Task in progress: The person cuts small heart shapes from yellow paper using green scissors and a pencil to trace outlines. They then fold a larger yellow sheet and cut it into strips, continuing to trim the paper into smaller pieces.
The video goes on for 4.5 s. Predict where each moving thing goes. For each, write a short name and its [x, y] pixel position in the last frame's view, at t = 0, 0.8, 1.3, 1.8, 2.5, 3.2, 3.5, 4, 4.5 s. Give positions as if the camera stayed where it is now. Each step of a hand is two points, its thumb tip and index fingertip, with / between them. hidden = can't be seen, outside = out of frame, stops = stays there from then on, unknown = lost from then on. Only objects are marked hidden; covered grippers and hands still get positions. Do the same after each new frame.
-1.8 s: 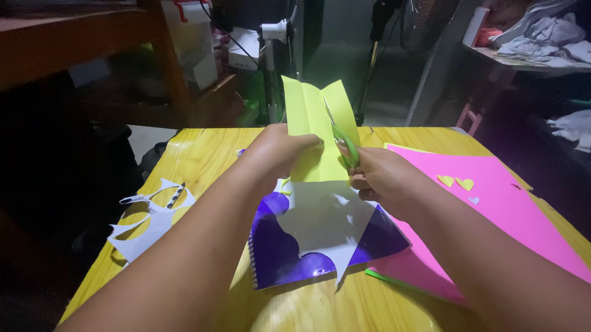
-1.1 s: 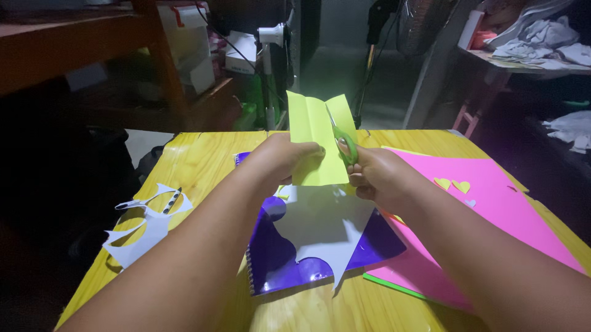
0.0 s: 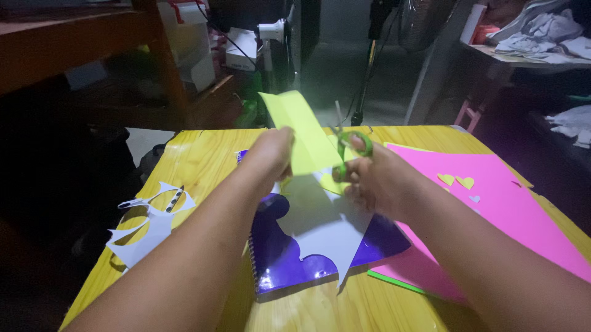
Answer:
green scissors: [344, 143] [329, 159] [329, 159] [329, 158] [331, 154] [334, 151] stops
yellow paper sheet: [300, 132] [295, 96] [296, 98] [296, 98] [304, 99] [313, 106] [316, 110] [315, 120] [320, 123]
left hand: [290, 133]/[298, 154] [281, 101]/[284, 114] [284, 103]/[292, 115] [285, 104]/[291, 116] [293, 107]/[299, 119] [302, 112]/[312, 125] [310, 115]/[317, 127] [305, 101]/[308, 115] [310, 110]/[314, 126]
right hand: [355, 137]/[347, 173] [336, 162]/[334, 189] [335, 163]/[334, 192] [337, 164]/[335, 195] [337, 158]/[335, 187] [337, 153]/[333, 182] [341, 148]/[337, 179] [340, 153]/[337, 182] [342, 149]/[339, 179]

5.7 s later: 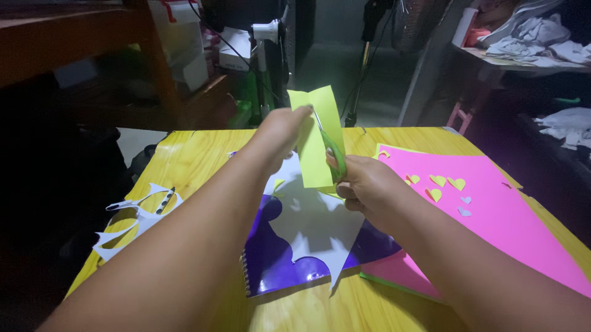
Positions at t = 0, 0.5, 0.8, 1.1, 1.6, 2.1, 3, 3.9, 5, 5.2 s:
green scissors: [330, 149] [330, 146] [331, 141] [332, 142] [341, 160] [317, 174] hidden [318, 181] stops
yellow paper sheet: [314, 136] [313, 149] [315, 156] [315, 161] [299, 149] [284, 148] [306, 151] [304, 149] [304, 144] [299, 142]
yellow paper strip: [331, 120] [334, 126] [336, 126] [343, 154] [353, 195] stops
left hand: [309, 110]/[312, 129] [312, 116]/[317, 128] [314, 122]/[319, 133] [316, 128]/[322, 137] [286, 135]/[286, 138] [264, 142]/[268, 147] [301, 154]/[303, 169] [315, 164]/[316, 173] [323, 178]/[322, 191] [324, 178]/[322, 189]
right hand: [330, 151]/[322, 177] [330, 150]/[334, 176] [331, 145]/[338, 170] [331, 149]/[327, 170] [345, 167]/[354, 177] [331, 176]/[328, 171] [329, 174]/[324, 184] [338, 161]/[334, 156] [333, 164]/[327, 172] [331, 166]/[326, 172]

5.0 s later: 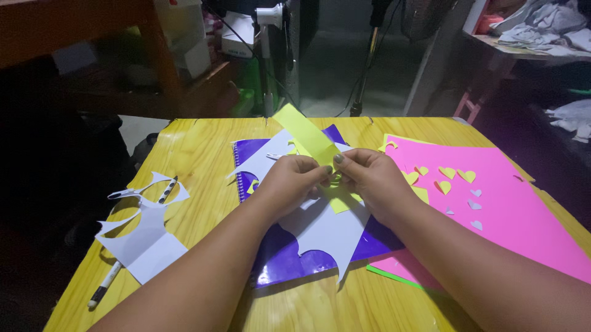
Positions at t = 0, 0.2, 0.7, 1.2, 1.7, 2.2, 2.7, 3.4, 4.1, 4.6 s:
left hand: [328, 171]/[327, 184] [329, 172]/[328, 183] [324, 169]/[324, 180] [321, 160]/[328, 171] [313, 158]/[324, 167] [310, 155]/[323, 162] [323, 162]/[326, 171] [321, 160]/[327, 173] [314, 156]/[316, 172] [306, 152]/[309, 163]
right hand: [340, 157]/[333, 165] [337, 159]/[332, 166] [334, 161]/[337, 177] [341, 167]/[333, 151] [338, 154]/[332, 155] [340, 151]/[336, 153] [334, 154]/[332, 149] [331, 144]/[330, 155] [328, 151]/[326, 163] [335, 163]/[324, 140]

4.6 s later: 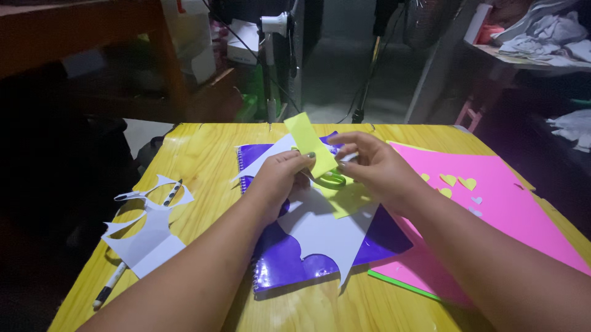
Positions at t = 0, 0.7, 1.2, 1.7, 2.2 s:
yellow paper sheet: [311, 146] [318, 144] [318, 143] [320, 148] [320, 162]
right hand: [339, 168]/[329, 146] [331, 156]/[329, 156] [332, 151]/[330, 147] [331, 153]/[329, 160] [335, 160]/[329, 167]

